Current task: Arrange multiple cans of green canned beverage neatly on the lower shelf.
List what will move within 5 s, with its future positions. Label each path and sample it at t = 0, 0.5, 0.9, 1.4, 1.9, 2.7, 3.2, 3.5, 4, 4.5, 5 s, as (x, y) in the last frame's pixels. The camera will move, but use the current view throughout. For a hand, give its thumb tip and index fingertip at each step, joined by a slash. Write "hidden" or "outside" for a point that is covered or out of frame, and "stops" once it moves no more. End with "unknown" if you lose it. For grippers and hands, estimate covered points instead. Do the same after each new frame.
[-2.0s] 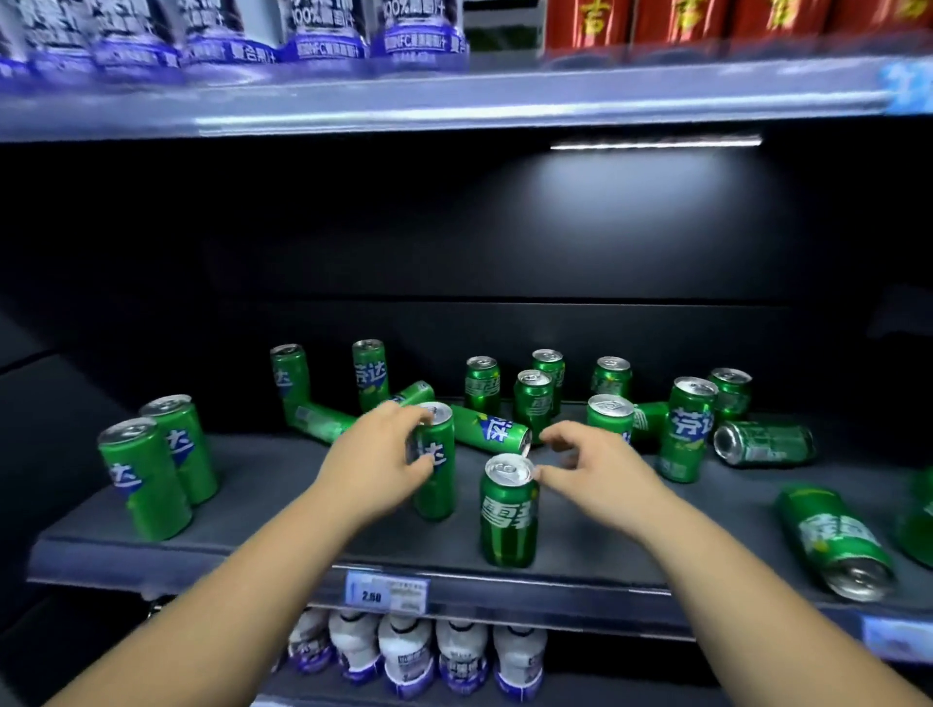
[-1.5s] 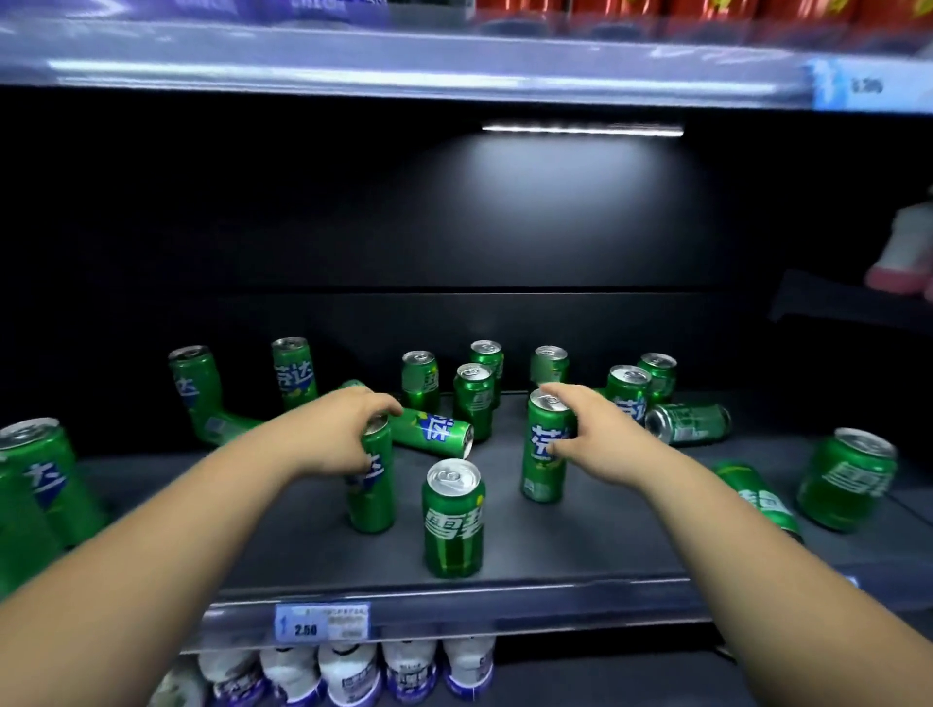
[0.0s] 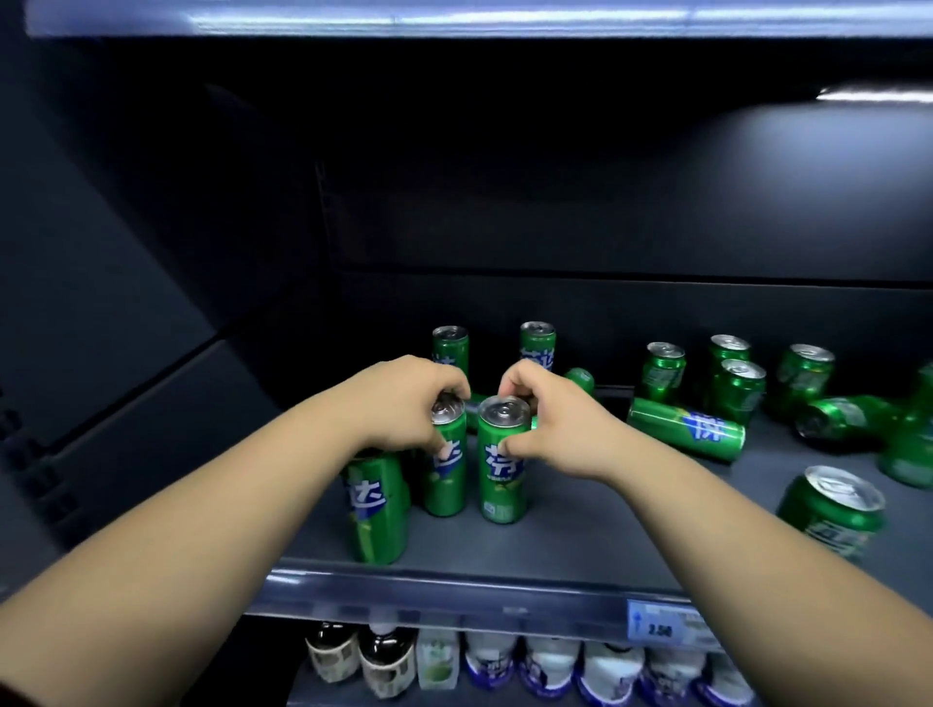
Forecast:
tall green Fanta can: (445, 459) (440, 448) (432, 448) (428, 451) (423, 452) (425, 455) (439, 425) stops
tall green Fanta can: (501, 461) (488, 446) (480, 449) (479, 452) (473, 447) (471, 455) (484, 429) stops
tall green Fanta can: (450, 353) (450, 353) (450, 353) (450, 353) (450, 353) (450, 353) (450, 353) (453, 364) (451, 366) (451, 357) (472, 306)
tall green Fanta can: (536, 350) (536, 350) (536, 350) (536, 350) (536, 350) (536, 350) (536, 350) (536, 362) (534, 366) (530, 358) (544, 299)
left hand: (450, 457)/(468, 395) (452, 442)/(461, 399) (444, 436)/(460, 400) (446, 443)/(458, 402) (446, 443)/(460, 397) (453, 437)/(461, 376) (457, 370)/(458, 331) (458, 360)/(461, 326) (458, 363)/(470, 318) (452, 358)/(471, 317) (486, 284)/(499, 217)
right hand: (504, 449)/(509, 404) (493, 435)/(486, 377) (488, 443)/(479, 396) (484, 445)/(483, 386) (483, 440)/(482, 394) (472, 460)/(480, 385) (516, 365)/(527, 345) (533, 367)/(536, 327) (532, 363)/(528, 308) (538, 347)/(531, 306) (548, 275)/(553, 209)

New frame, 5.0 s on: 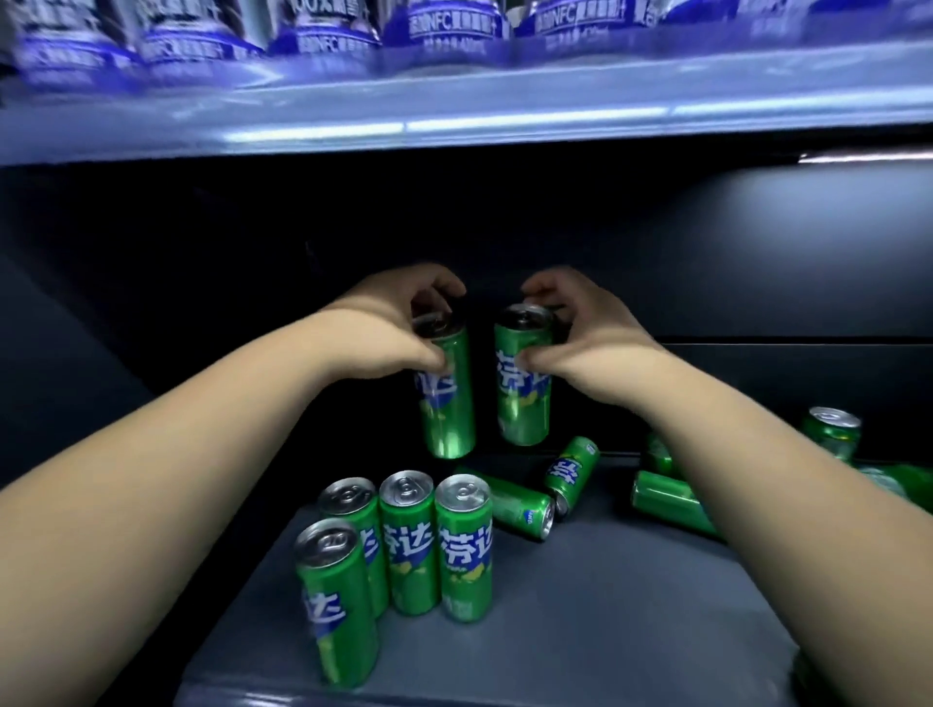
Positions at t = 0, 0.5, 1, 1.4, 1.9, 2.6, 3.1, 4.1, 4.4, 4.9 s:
tall green Fanta can: (445, 388) (388, 538) (382, 627) (387, 617) (382, 616) (386, 613) (390, 599) stops
tall green Fanta can: (523, 376) (488, 515) (452, 620) (450, 621) (446, 618) (453, 611) stops
left hand: (451, 370)/(465, 299) (404, 521)/(429, 410) (397, 634)/(413, 535) (416, 615)/(413, 516) (403, 636)/(424, 495) (426, 617)/(440, 465) (427, 606)/(439, 467) (688, 539)/(661, 464) (676, 550)/(643, 493) (630, 546)/(599, 500)
right hand: (521, 356)/(522, 289) (491, 497)/(488, 405) (455, 607)/(448, 524) (445, 621)/(457, 527) (421, 628)/(462, 498) (407, 642)/(476, 465) (424, 652)/(493, 474) (802, 570)/(768, 458) (863, 553)/(839, 479) (747, 549)/(736, 484)

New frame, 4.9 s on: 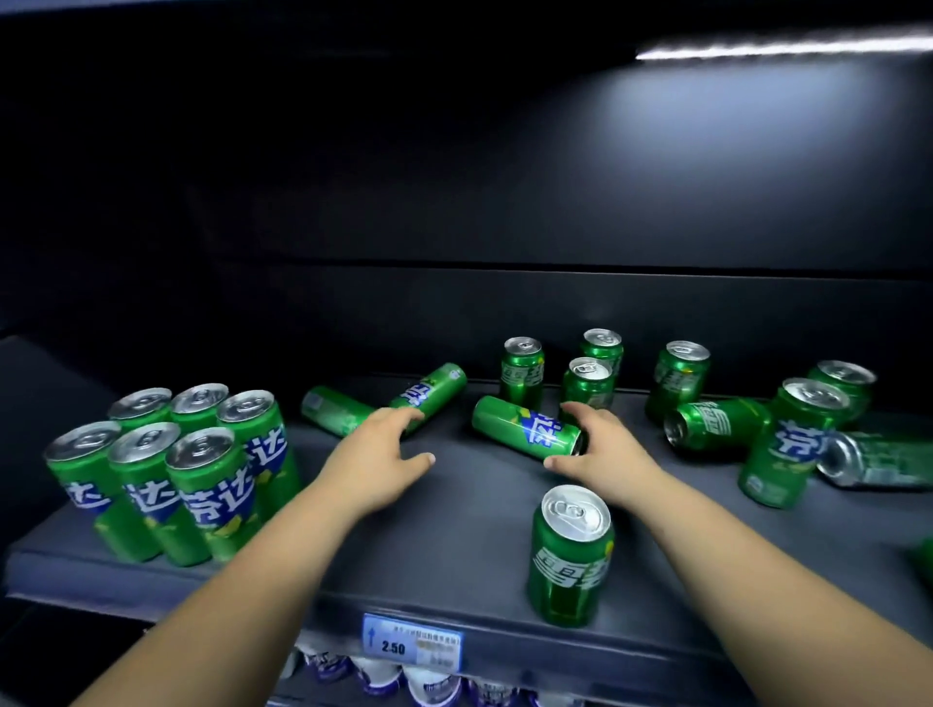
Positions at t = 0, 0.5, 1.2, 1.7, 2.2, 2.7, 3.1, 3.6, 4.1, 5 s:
tall green Fanta can: (429, 395) (426, 394) (433, 398) (454, 412) (487, 436) (381, 460) (311, 466) (320, 450) (312, 456) (305, 459)
tall green Fanta can: (528, 429) (495, 430) (502, 434) (552, 432) (573, 441) (499, 458) (368, 483) (367, 474) (353, 468) (345, 466)
left hand: (431, 459)/(420, 418) (411, 423)/(395, 398) (430, 426)/(398, 395) (477, 399)/(451, 349) (509, 419)/(497, 376) (380, 449)/(404, 388) (295, 452)/(333, 392) (309, 439)/(332, 385) (296, 438)/(321, 402) (302, 448)/(327, 405)
right hand: (548, 467)/(564, 409) (500, 464)/(518, 429) (506, 471)/(536, 429) (535, 411)/(573, 364) (557, 436)/(570, 383) (483, 444)/(488, 400) (360, 467)/(368, 426) (358, 459)/(362, 416) (359, 465)/(346, 420) (336, 458)/(343, 403)

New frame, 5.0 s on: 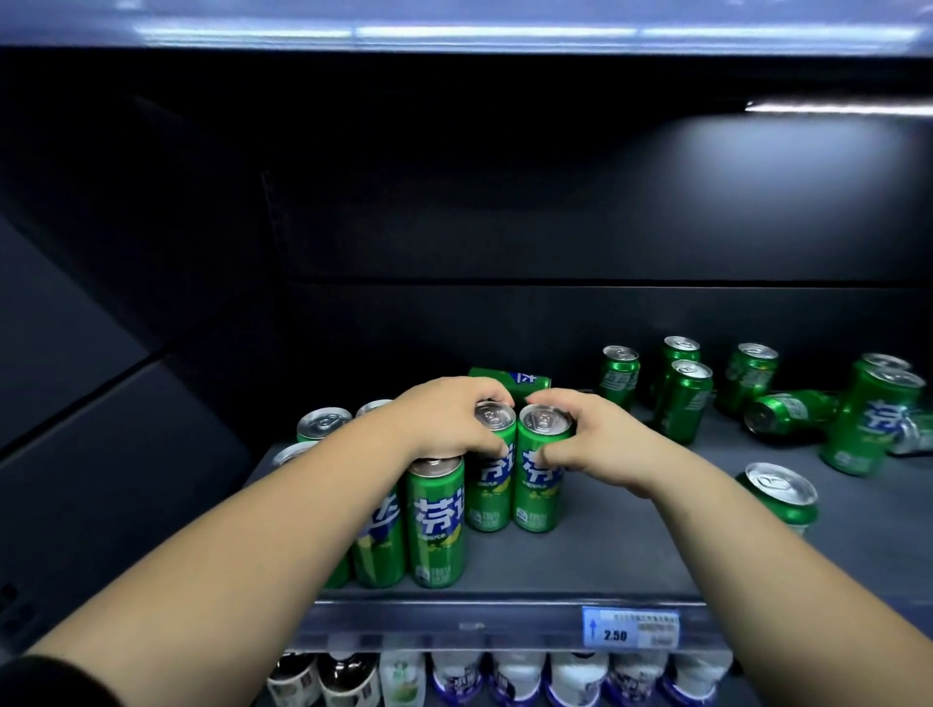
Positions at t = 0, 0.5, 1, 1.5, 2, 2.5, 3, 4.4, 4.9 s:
tall green Fanta can: (490, 466) (491, 468) (491, 468) (489, 469) (489, 467) (491, 470) (508, 458) stops
tall green Fanta can: (512, 383) (512, 383) (512, 383) (512, 383) (512, 383) (512, 383) (512, 383) (517, 396) (616, 438)
left hand: (507, 453)/(510, 412) (509, 452)/(513, 408) (511, 451)/(511, 407) (509, 450)/(508, 402) (512, 448)/(509, 397) (514, 447)/(510, 399) (544, 430)/(531, 389) (573, 392)/(540, 405) (588, 413)/(555, 409)
right hand: (538, 461)/(522, 409) (535, 463)/(530, 417) (548, 465)/(527, 413) (545, 463)/(527, 400) (538, 471)/(536, 402) (542, 428)/(542, 413) (592, 409)/(573, 372) (543, 414)/(540, 371) (653, 416)/(600, 391)

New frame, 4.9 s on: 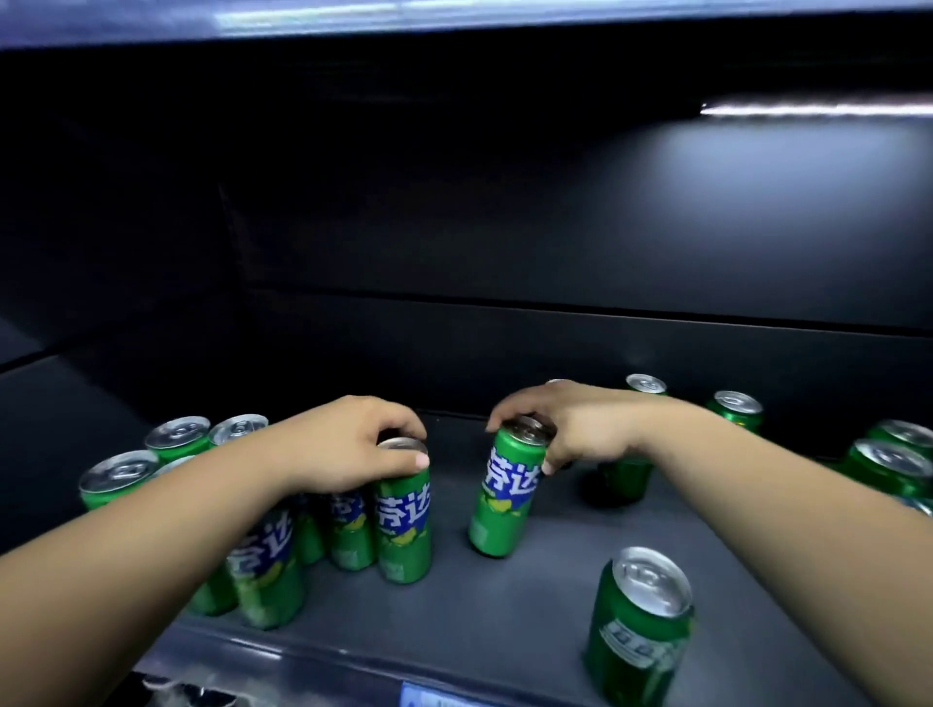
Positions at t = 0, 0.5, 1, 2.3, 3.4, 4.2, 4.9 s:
tall green Fanta can: (509, 487) (454, 530) (307, 552) (339, 558) stops
left hand: (428, 457)/(426, 445) (314, 545)/(372, 434) (236, 598)/(324, 447) (323, 453)/(350, 407) (349, 439)/(369, 439) (354, 429)/(368, 438) (302, 550)/(371, 436)
right hand: (551, 468)/(491, 432) (461, 516)/(439, 446) (305, 538)/(297, 477) (365, 496)/(389, 451) (398, 492)/(395, 459) (396, 497)/(392, 456) (392, 502)/(400, 453)

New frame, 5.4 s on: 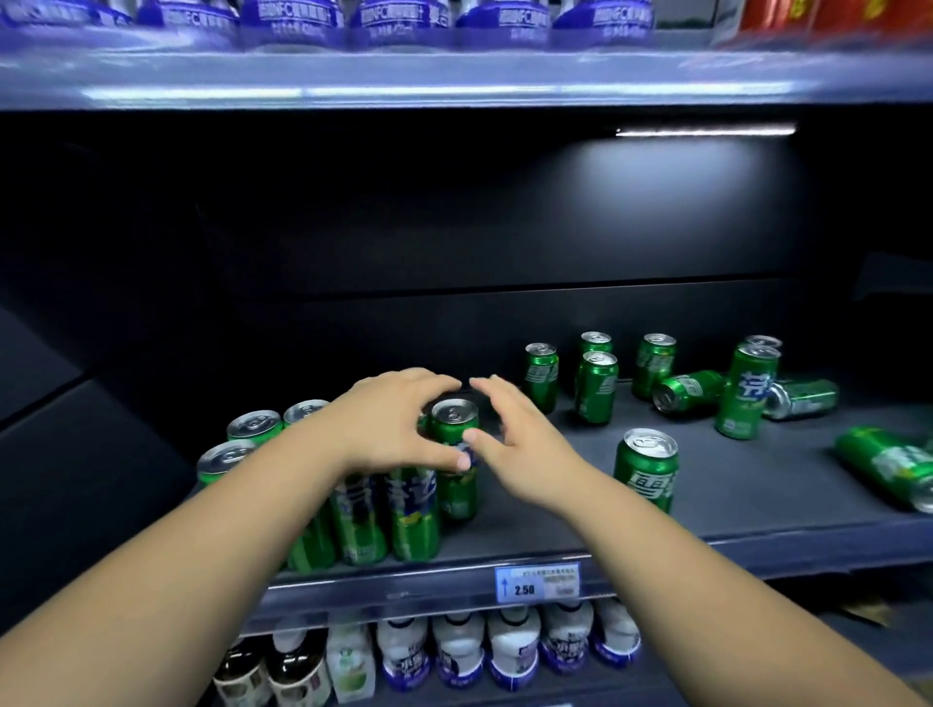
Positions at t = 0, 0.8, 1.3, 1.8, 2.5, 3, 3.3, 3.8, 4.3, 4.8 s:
tall green Fanta can: (746, 391) (746, 391) (744, 388) (813, 385) (631, 381) (483, 487) (476, 489) (465, 491) (458, 479) (458, 479)
left hand: (470, 461)/(460, 382) (822, 442)/(794, 390) (771, 394)/(722, 352) (841, 396)/(805, 352) (576, 376)/(547, 314) (473, 513)/(447, 404) (465, 510)/(447, 402) (464, 505)/(446, 398) (615, 486)/(599, 402) (757, 483)/(716, 415)
right hand: (467, 429)/(470, 375) (869, 437)/(856, 408) (885, 462)/(873, 427) (855, 403)/(846, 363) (635, 376)/(626, 331) (476, 483)/(481, 440) (466, 533)/(479, 482) (458, 534)/(474, 475) (626, 478)/(636, 430) (864, 492)/(873, 456)

